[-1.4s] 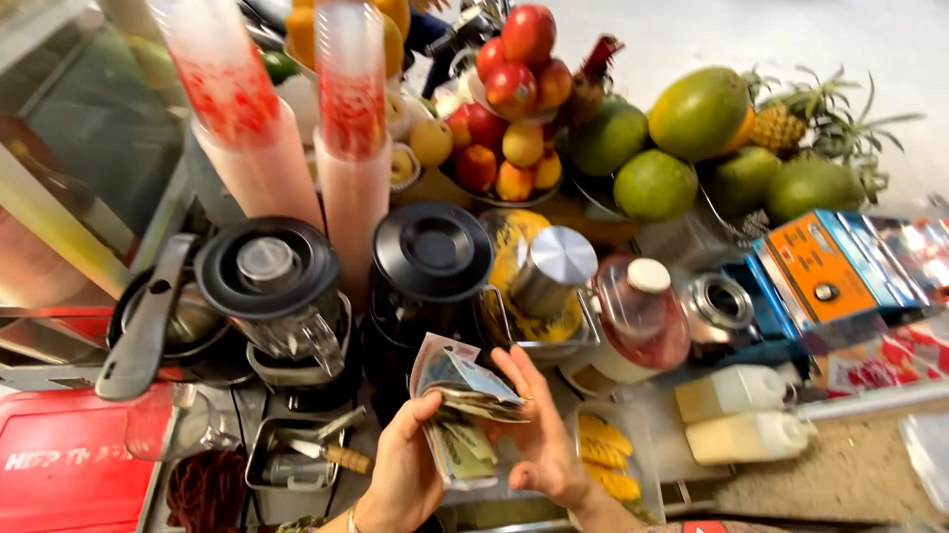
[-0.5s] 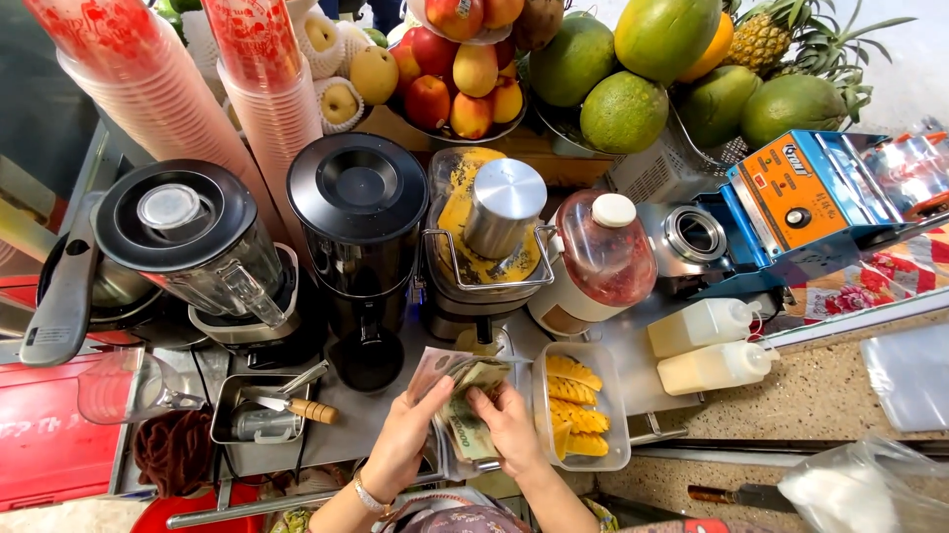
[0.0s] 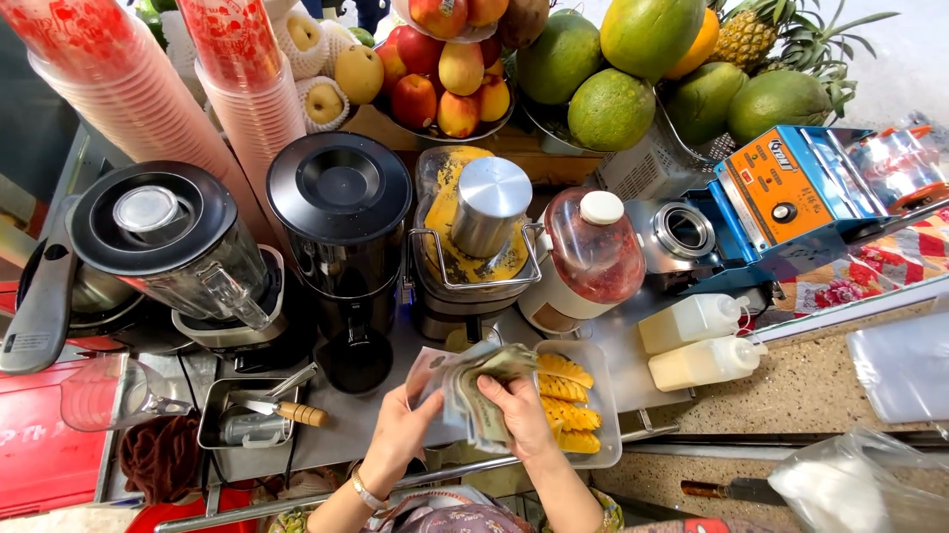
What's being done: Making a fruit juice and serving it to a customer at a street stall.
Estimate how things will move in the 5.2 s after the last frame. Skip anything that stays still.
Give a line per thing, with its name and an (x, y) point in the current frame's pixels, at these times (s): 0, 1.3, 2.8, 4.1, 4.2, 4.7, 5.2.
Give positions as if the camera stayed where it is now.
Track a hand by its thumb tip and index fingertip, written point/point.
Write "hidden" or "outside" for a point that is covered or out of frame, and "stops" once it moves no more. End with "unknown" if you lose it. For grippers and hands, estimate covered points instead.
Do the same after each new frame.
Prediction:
stack of banknotes: (472, 392) (457, 399) (466, 402) (451, 402) (452, 399) (458, 404) (458, 394)
left hand: (439, 392)/(442, 379) (434, 404)/(445, 402) (436, 404)/(444, 390) (425, 393)/(430, 363) (426, 390)/(430, 366) (435, 389)/(437, 373) (421, 385)/(425, 372)
right hand: (485, 380)/(476, 367) (477, 383)/(478, 366) (485, 383)/(484, 362) (469, 407)/(480, 391) (491, 399)/(503, 388) (500, 391)/(496, 382) (490, 386)/(484, 371)

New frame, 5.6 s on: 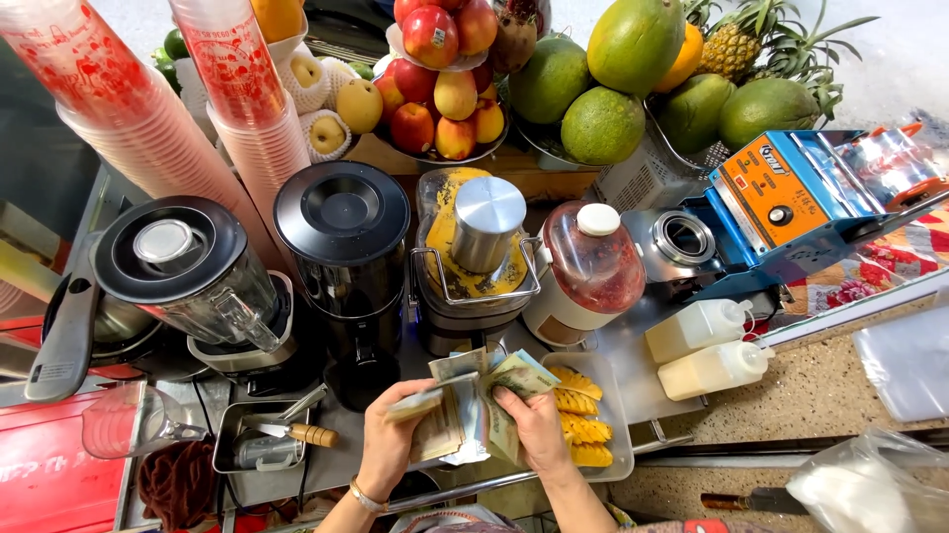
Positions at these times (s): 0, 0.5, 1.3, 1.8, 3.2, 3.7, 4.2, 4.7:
stack of banknotes: (472, 403) (463, 393) (452, 398) (445, 404) (433, 416) (432, 407) (392, 372) (427, 408)
left hand: (429, 403)/(432, 387) (427, 397)/(431, 378) (413, 386)/(422, 370) (443, 394)/(437, 370) (403, 424)/(421, 398) (398, 411)/(412, 388) (385, 373)/(382, 353) (429, 406)/(418, 399)
right hand: (496, 392)/(489, 380) (490, 383)/(484, 368) (466, 390)/(461, 378) (458, 400)/(453, 349) (462, 436)/(433, 406) (455, 426)/(431, 397) (441, 410)/(442, 356) (448, 404)/(434, 377)

